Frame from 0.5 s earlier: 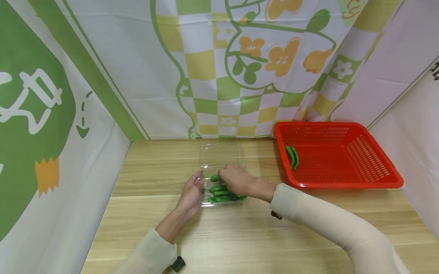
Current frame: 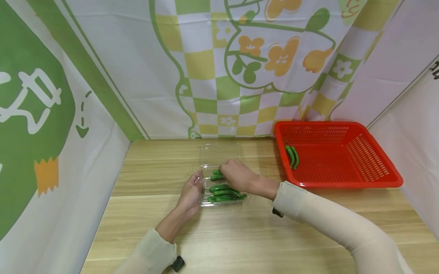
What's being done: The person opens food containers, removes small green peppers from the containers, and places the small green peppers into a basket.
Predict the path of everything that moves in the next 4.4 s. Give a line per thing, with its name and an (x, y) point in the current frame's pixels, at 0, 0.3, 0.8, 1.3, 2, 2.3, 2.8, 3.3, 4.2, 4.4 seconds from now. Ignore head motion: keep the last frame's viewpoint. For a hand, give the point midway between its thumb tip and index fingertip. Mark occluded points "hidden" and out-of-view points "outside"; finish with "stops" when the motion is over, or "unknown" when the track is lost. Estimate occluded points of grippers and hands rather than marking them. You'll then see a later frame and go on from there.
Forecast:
small green pepper: (219, 173) (221, 170) (224, 166) (230, 158) (248, 144) (257, 137) (273, 128) (288, 127) (304, 133) (305, 135)
right hand: (218, 176) (222, 174) (220, 169) (227, 161) (246, 148) (254, 140) (270, 134) (286, 131) (300, 133) (299, 134)

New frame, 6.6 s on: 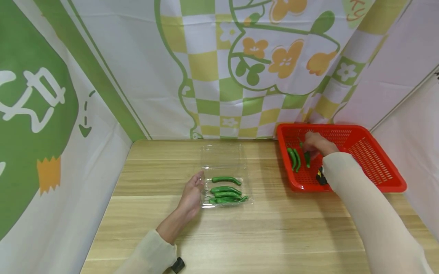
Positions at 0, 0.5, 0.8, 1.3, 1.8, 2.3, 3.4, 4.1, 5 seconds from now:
right hand: (298, 149) (295, 152) (294, 151) (294, 151) (295, 145) (293, 139) (271, 138) (239, 159) (224, 176)

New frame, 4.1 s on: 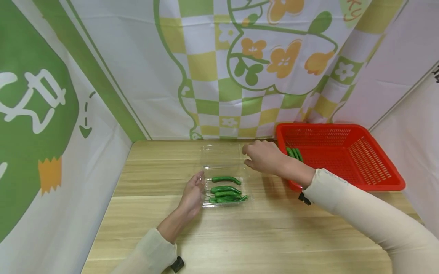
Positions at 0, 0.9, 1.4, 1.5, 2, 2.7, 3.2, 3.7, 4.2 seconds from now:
small green pepper: (226, 179) (226, 179) (226, 179) (226, 179) (226, 179) (216, 179) stops
right hand: (239, 159) (224, 176) (218, 180) stops

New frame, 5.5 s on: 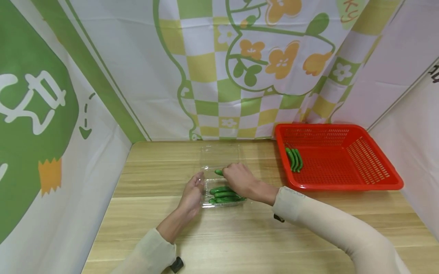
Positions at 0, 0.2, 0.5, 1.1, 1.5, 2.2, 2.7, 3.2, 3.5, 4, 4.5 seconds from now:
small green pepper: (221, 173) (222, 171) (223, 169) (226, 166) (230, 161) (240, 155) (249, 148) (259, 141) (267, 136) (279, 128) (294, 126)
right hand: (223, 176) (223, 175) (225, 172) (226, 170) (229, 166) (240, 160) (248, 153) (258, 146) (266, 142) (277, 134) (289, 129)

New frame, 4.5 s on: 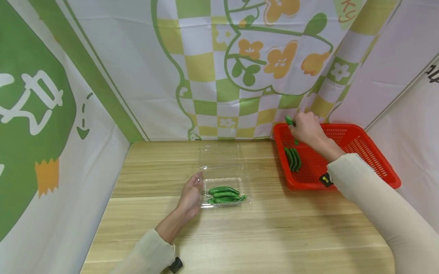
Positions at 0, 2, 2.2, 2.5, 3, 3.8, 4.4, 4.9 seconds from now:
small green pepper: (292, 126) (308, 148) (308, 148) (306, 149) (305, 153) (303, 158) stops
right hand: (287, 129) (301, 146) stops

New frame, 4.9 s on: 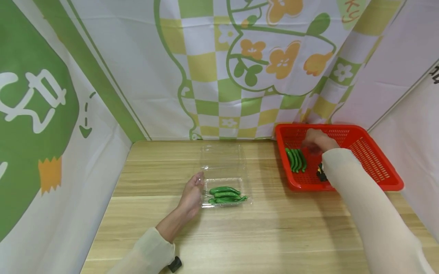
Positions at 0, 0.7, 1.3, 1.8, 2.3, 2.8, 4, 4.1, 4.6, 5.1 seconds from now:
right hand: (296, 146) (296, 140) (289, 132) (278, 135) (265, 140) (254, 150) (228, 178) (226, 179) (218, 183) (216, 186)

